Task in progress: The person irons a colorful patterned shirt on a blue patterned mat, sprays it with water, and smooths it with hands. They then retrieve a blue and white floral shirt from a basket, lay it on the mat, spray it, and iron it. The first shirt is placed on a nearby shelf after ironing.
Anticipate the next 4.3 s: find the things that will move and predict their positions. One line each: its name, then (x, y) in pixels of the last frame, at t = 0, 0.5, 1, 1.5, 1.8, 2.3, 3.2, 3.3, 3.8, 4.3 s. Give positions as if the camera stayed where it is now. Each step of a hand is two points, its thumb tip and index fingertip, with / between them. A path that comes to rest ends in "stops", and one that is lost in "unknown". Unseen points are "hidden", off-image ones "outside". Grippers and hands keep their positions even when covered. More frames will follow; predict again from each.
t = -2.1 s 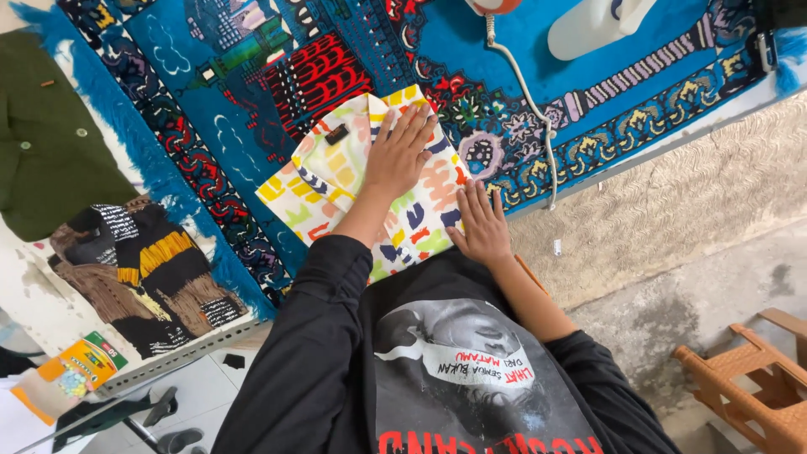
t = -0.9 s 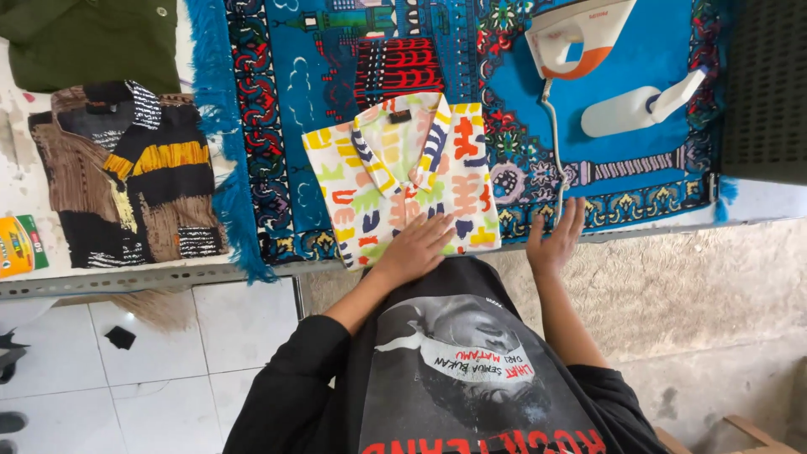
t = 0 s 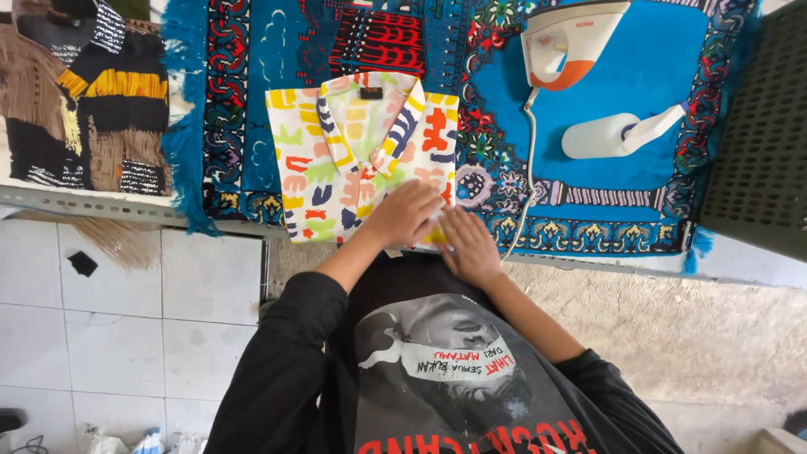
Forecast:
left hand: (437, 222)/(446, 202) (451, 109)/(452, 100) (454, 88)/(449, 96) (442, 192)/(461, 172) (434, 198)/(452, 170) (275, 104)/(278, 79) (288, 105)/(273, 92) (287, 104)/(276, 87) (290, 105)/(287, 93) (319, 116)/(341, 119)
right hand: (435, 245)/(437, 217) (418, 253)/(430, 219) (416, 249)/(432, 218) (414, 233)/(437, 202) (415, 246)/(438, 216) (351, 246)/(355, 235) (327, 264)/(332, 251) (354, 250)/(364, 244) (364, 219)/(367, 232) (354, 209)/(366, 210)

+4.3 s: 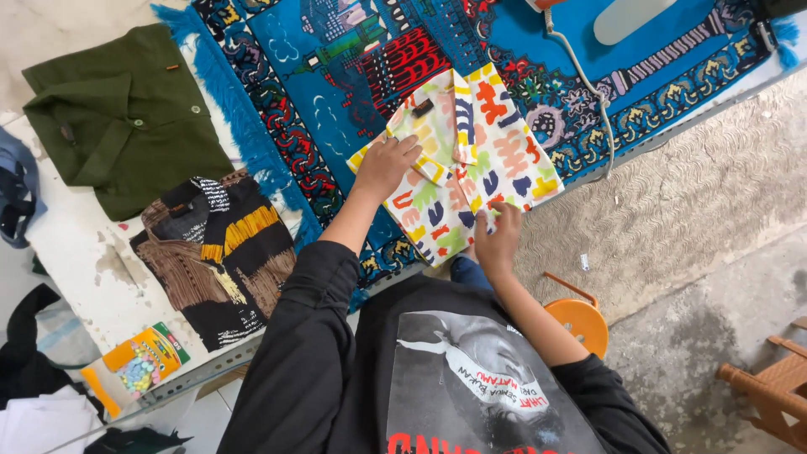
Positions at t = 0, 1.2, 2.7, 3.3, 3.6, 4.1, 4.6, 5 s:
white and orange iron: (545, 4) (545, 4) outside (459, 172) (436, 162) (438, 160) (433, 156) (448, 166)
left hand: (402, 160)/(421, 150) (407, 136)/(411, 126) (441, 165)/(387, 118) (396, 160)/(388, 124) (392, 160)/(389, 125) (389, 160)/(386, 124) stops
right hand: (481, 211)/(492, 204) (437, 161)/(438, 157) outside (454, 170)/(441, 144) (432, 163)/(423, 135) (435, 161)/(427, 132) (430, 156)/(421, 127) (447, 166)/(440, 140)

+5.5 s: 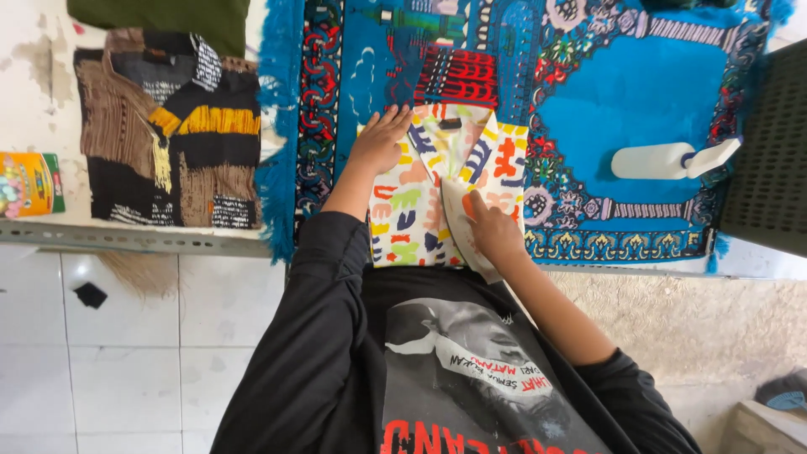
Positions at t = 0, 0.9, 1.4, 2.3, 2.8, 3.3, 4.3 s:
white and orange iron: (472, 224) (683, 233) (664, 229) (669, 235) stops
left hand: (394, 144)/(413, 114) (407, 174)/(419, 166) (377, 212)/(357, 198) (460, 201)/(453, 180) (466, 194)/(456, 189) (390, 227)/(364, 212) (401, 232)/(382, 209)
right hand: (467, 222)/(474, 192) (684, 241)/(708, 250) (650, 231)/(686, 260) (472, 173)/(474, 170) (490, 159)/(489, 153) (507, 210)/(524, 205) (507, 219)/(504, 215)

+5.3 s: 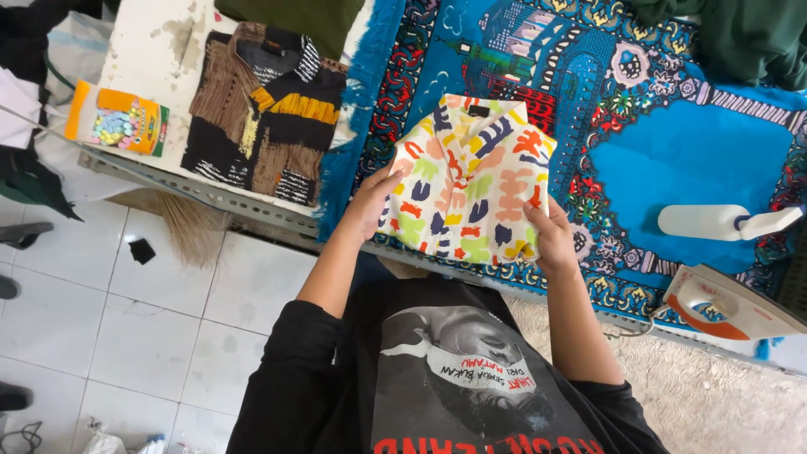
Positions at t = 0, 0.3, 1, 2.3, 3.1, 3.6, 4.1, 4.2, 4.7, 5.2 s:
colorful patterned collared shirt: (469, 183) (385, 139) (273, 115) (263, 120) stops
white and orange iron: (729, 306) (729, 306) (729, 306) (729, 306) (729, 306) (729, 306) (721, 304) (727, 317) outside outside
left hand: (407, 173)/(412, 161) (305, 120)/(316, 116) (199, 147)/(189, 140) (319, 220)/(332, 190) (353, 218)/(334, 213) (467, 239)/(467, 212) (589, 288)/(613, 267) (592, 290)/(609, 267) stops
right hand: (524, 203)/(520, 193) (437, 157)/(437, 147) (321, 174)/(337, 177) (429, 252)/(436, 237) (527, 349)/(529, 346) (647, 330)/(658, 333) (695, 318)/(696, 318) (706, 339)/(706, 342) outside outside

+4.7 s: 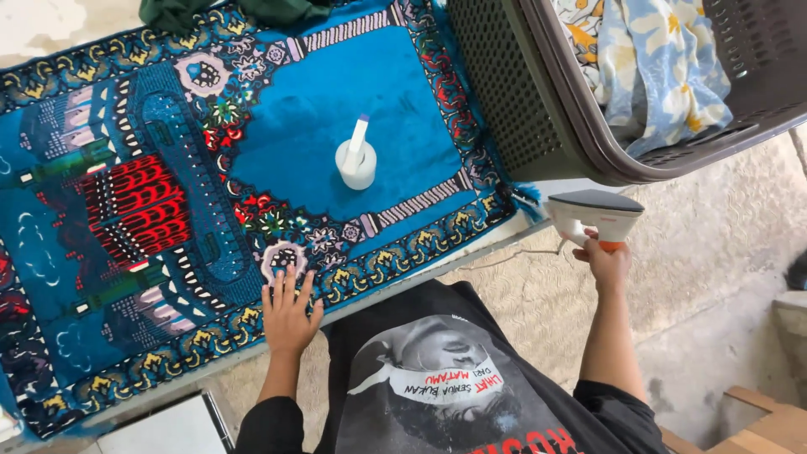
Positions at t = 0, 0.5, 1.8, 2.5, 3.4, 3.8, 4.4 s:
white and orange iron: (595, 218) (560, 222) (473, 167) (482, 175) stops
blue and white floral shirt: (664, 69) (664, 69) (664, 69) (656, 38) (485, 98) (416, 49) outside
left hand: (319, 297)/(313, 271) (321, 299)/(314, 272) (322, 298)/(313, 271) (404, 174)/(404, 168) (431, 141)/(448, 113) (356, 141)/(311, 67) (54, 255)/outside
right hand: (589, 244)/(592, 235) (563, 248)/(563, 241) (476, 203)/(500, 186) (653, 71)/(666, 97) (613, 56)/(599, 43) (470, 20)/outside outside

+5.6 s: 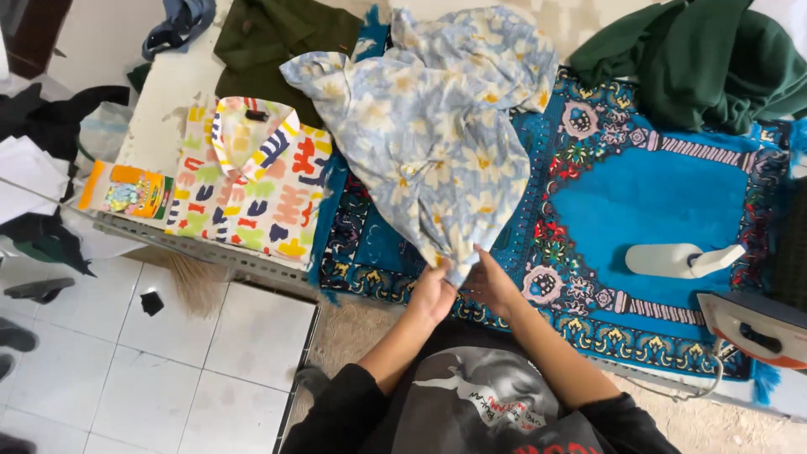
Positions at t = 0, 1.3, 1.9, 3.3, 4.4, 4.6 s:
blue and white floral shirt: (429, 132) (461, 184) (394, 98) (452, 154) stops
left hand: (450, 252)/(447, 243) (418, 306)/(423, 312) (233, 159)/(245, 125) (507, 285)/(515, 263) (505, 293)/(517, 278) (505, 299)/(516, 274)
right hand: (473, 238)/(470, 263) (561, 292)/(547, 298) (555, 6)/outside (549, 185)/(572, 164) (591, 164)/(607, 151) (592, 164)/(609, 149)

